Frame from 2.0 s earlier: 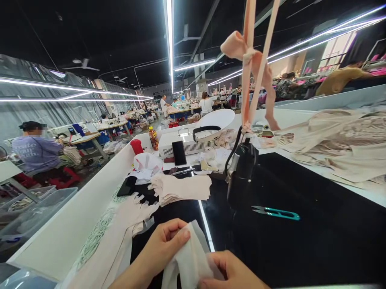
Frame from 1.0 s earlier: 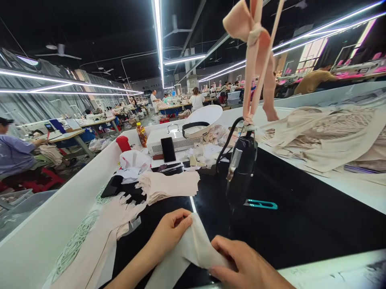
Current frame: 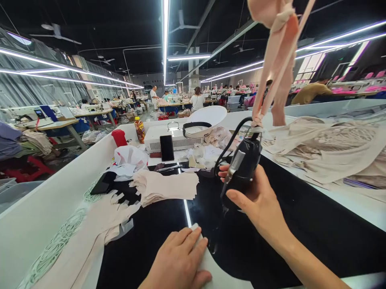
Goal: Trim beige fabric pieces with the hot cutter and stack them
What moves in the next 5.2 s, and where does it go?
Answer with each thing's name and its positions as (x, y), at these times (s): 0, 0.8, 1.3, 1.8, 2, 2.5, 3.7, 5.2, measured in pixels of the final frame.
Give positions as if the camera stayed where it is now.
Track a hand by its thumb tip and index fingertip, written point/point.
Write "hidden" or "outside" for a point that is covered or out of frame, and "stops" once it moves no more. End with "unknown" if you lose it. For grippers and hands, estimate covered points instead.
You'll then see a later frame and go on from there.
pale beige fabric piece: (213, 273) (206, 264) stops
black electric hot cutter: (241, 173) (217, 176) (216, 177) (215, 177) (215, 177) (214, 177) (213, 177) (210, 180)
left hand: (212, 275)/(205, 240) (209, 277)/(203, 240) (208, 277)/(199, 241) (206, 275)/(200, 240) (208, 278)/(199, 241) (206, 280)/(197, 241) (210, 276)/(199, 240) (209, 276)/(199, 238)
right hand: (224, 185)/(233, 164) (194, 184)/(207, 178) (193, 185)/(205, 181) (192, 186)/(204, 182) (193, 185)/(204, 182) (193, 185)/(204, 181) (191, 184)/(202, 181) (189, 188)/(199, 182)

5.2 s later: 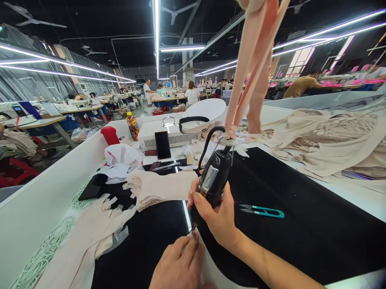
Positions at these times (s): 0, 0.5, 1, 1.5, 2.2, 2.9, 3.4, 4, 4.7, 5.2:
pale beige fabric piece: (209, 271) (192, 260) (169, 251) (164, 252) (167, 250) (168, 252) (166, 252) (165, 252) (171, 241) (167, 245)
black electric hot cutter: (213, 181) (253, 188) (284, 216) (281, 214) (269, 208) (266, 207) (280, 216) (274, 221) (283, 220) (285, 221)
left hand: (213, 281)/(201, 241) (189, 256)/(185, 229) (231, 288)/(224, 272) (216, 264)/(221, 270) (223, 270)/(224, 274) (222, 270)/(227, 271) (223, 271)/(225, 277) (220, 275)/(221, 283) (211, 275)/(211, 269) (212, 275)/(211, 273)
right hand: (190, 191)/(201, 184) (221, 196)/(235, 189) (262, 236)/(253, 212) (258, 230)/(252, 213) (247, 220)/(251, 207) (235, 223)/(251, 210) (243, 228)/(260, 220) (237, 233)/(253, 218) (257, 234)/(255, 217) (250, 233)/(251, 207)

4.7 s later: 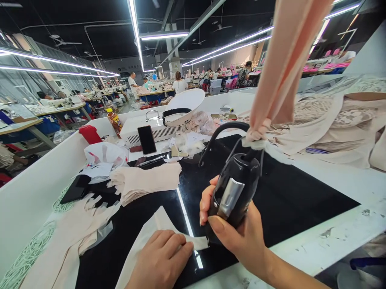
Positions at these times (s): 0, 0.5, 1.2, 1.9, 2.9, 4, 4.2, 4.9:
pale beige fabric piece: (154, 229) (150, 233) (151, 233) (151, 232) (151, 233) (154, 231) (177, 234) (180, 251)
black electric hot cutter: (233, 195) (235, 196) (212, 187) (214, 189) (221, 203) (230, 201) (231, 184) (216, 171)
left hand: (188, 251)/(191, 247) (189, 251)/(191, 250) (188, 254)/(192, 251) (189, 256)/(192, 251) (189, 257)/(193, 256) (188, 257)/(192, 253) (173, 248)/(178, 242) (185, 242)/(190, 224)
right hand: (210, 209)/(215, 196) (207, 210)/(212, 188) (187, 201)/(196, 185) (188, 202)/(197, 191) (198, 220)/(204, 207) (203, 211)/(210, 203) (202, 196)/(214, 185) (193, 181)/(205, 173)

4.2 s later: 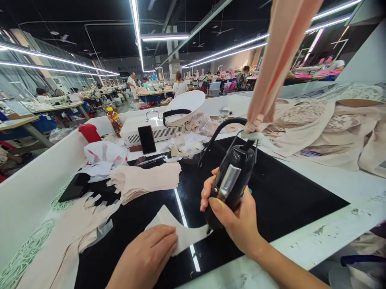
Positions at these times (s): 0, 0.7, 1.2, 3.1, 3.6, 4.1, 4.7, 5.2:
pale beige fabric piece: (177, 233) (179, 250) (176, 253) hidden (175, 260) (172, 238) (171, 237) (175, 240)
black electric hot cutter: (231, 183) (217, 171) (207, 173) (206, 196) (214, 185) (210, 184) (204, 189) (212, 186)
left hand: (173, 246)/(178, 241) (184, 241)/(189, 223) (190, 259)/(191, 227) unknown
right hand: (204, 194)/(214, 184) (194, 180)/(205, 172) (187, 185)/(199, 180) (180, 214)/(190, 198) (189, 202)/(202, 194) (184, 199)/(200, 192) (178, 206)/(196, 198) (185, 199)/(199, 191)

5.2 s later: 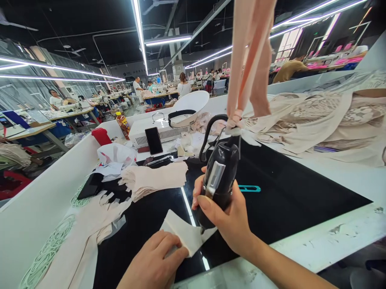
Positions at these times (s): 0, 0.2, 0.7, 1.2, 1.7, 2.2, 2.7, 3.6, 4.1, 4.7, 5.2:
pale beige fabric piece: (185, 235) (188, 239) (187, 244) (188, 244) (188, 242) (189, 242) (190, 243) (189, 246) (192, 246) (192, 246) (167, 232)
black electric hot cutter: (218, 181) (224, 181) (228, 185) (215, 173) (188, 168) (186, 170) (192, 172) (201, 175) (199, 181) (215, 177) (232, 184)
left hand: (168, 252)/(187, 256) (172, 251)/(186, 255) (178, 224)/(183, 224) (175, 229)/(183, 224) (172, 229)/(183, 224) (173, 229)/(183, 224) (173, 232)/(181, 227) (176, 235)/(185, 230) (181, 240)/(189, 237) (180, 240)/(190, 239) (197, 243)/(202, 241)
right hand: (193, 194)/(206, 187) (197, 191)/(208, 183) (205, 197)/(212, 181) (194, 183)/(201, 169) (169, 177)/(178, 167) (167, 179)/(176, 174) (172, 180)/(181, 178) (180, 184)/(186, 179) (176, 190)/(189, 187) (192, 186)/(198, 180) (205, 195)/(217, 185)

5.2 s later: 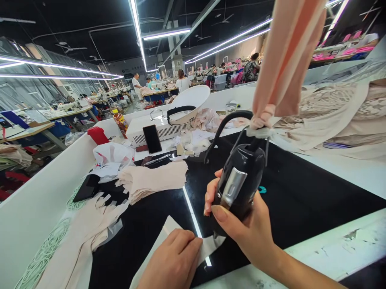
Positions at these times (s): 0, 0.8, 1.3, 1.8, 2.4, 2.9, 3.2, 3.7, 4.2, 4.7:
black electric hot cutter: (237, 189) (233, 192) (241, 198) (236, 195) (228, 194) (221, 192) (225, 194) (222, 193) (217, 191) (208, 192)
left hand: (198, 249)/(204, 246) (195, 255)/(205, 248) (202, 262)/(205, 251) (202, 264)/(206, 251) (202, 266)/(207, 252) (200, 265)/(207, 252) (199, 264)/(207, 253) (200, 266)/(207, 253) (194, 265)/(206, 252) (195, 268)/(207, 254)
right hand: (206, 201)/(220, 189) (211, 207)/(219, 201) (214, 214)/(219, 201) (209, 209)/(216, 201) (197, 206)/(212, 199) (192, 207)/(211, 193) (190, 210)/(212, 199) (189, 208)/(208, 199) (186, 205)/(203, 196) (181, 205)/(198, 196)

